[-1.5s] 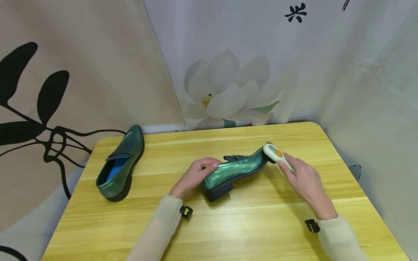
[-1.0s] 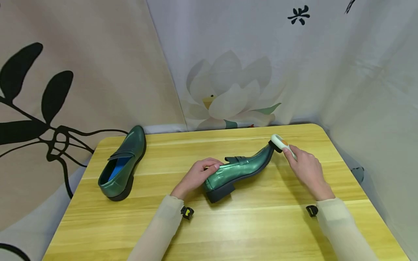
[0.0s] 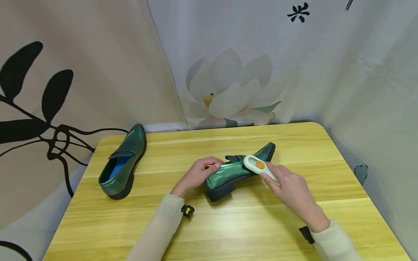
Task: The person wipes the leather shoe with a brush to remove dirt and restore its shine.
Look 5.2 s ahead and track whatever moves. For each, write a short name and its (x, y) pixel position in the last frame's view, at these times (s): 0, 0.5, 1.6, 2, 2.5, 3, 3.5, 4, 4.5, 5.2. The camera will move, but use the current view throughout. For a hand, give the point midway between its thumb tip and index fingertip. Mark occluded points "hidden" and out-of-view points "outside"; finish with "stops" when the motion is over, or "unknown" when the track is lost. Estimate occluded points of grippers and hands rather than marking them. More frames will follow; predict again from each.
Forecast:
white and orange shoe brush: (258, 165) (251, 168) (246, 164) (242, 164) (234, 176) (244, 180) (235, 187) (237, 186) (269, 162) (277, 160)
right hand: (261, 169) (254, 170) (245, 169) (241, 169) (234, 179) (245, 181) (237, 187) (239, 185) (271, 166) (278, 164)

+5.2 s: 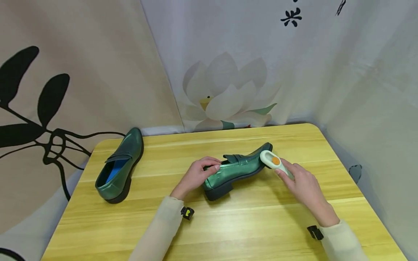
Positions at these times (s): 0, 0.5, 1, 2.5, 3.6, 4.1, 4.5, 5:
white and orange shoe brush: (274, 161) (268, 162) (237, 184) (224, 182) (242, 169) (239, 174) (246, 173) (269, 160)
right hand: (274, 166) (269, 166) (239, 184) (227, 182) (244, 172) (242, 176) (249, 176) (269, 165)

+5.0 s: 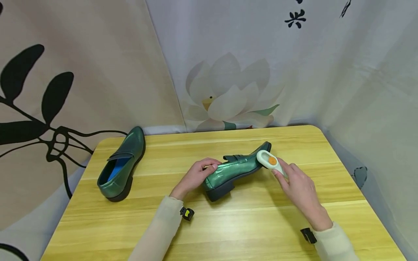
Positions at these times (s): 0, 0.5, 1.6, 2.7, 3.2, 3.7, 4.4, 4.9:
white and orange shoe brush: (270, 161) (266, 160) (274, 147) (272, 154) (278, 142) (271, 164) (280, 149) (281, 152)
left hand: (215, 165) (216, 166) (218, 167) (217, 166) (217, 167) (217, 166) (217, 168) (222, 174)
right hand: (270, 166) (268, 165) (274, 151) (273, 158) (278, 146) (271, 168) (279, 154) (281, 156)

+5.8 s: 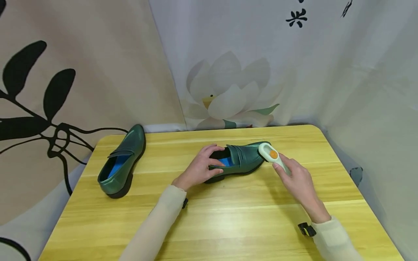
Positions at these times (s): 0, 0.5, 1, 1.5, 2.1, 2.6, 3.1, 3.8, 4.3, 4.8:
white and orange shoe brush: (272, 154) (249, 165) (240, 148) (248, 166) (247, 153) (247, 148) (256, 168) (253, 151) (257, 155) (257, 155)
left hand: (220, 169) (218, 160) stops
right hand: (272, 159) (249, 169) (241, 152) (249, 170) (247, 157) (246, 153) (256, 171) (251, 160) (258, 162) (257, 161)

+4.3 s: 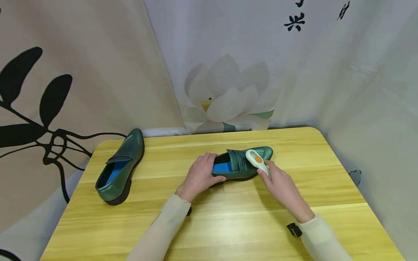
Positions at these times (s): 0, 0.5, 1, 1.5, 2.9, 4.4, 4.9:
white and orange shoe brush: (257, 159) (256, 158) (245, 163) (260, 161) (261, 159) (266, 155) (269, 147)
right hand: (257, 166) (257, 165) (247, 170) (261, 168) (263, 166) (268, 162) (270, 153)

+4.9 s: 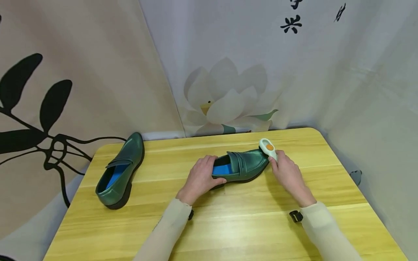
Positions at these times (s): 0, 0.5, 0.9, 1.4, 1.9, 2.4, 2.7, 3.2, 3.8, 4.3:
white and orange shoe brush: (268, 148) (256, 151) (258, 148) (264, 148) (261, 151) (274, 149) (278, 147) (282, 155) (278, 154) (258, 167)
right hand: (269, 154) (257, 155) (259, 154) (265, 154) (262, 157) (276, 155) (279, 153) (283, 161) (278, 161) (260, 175)

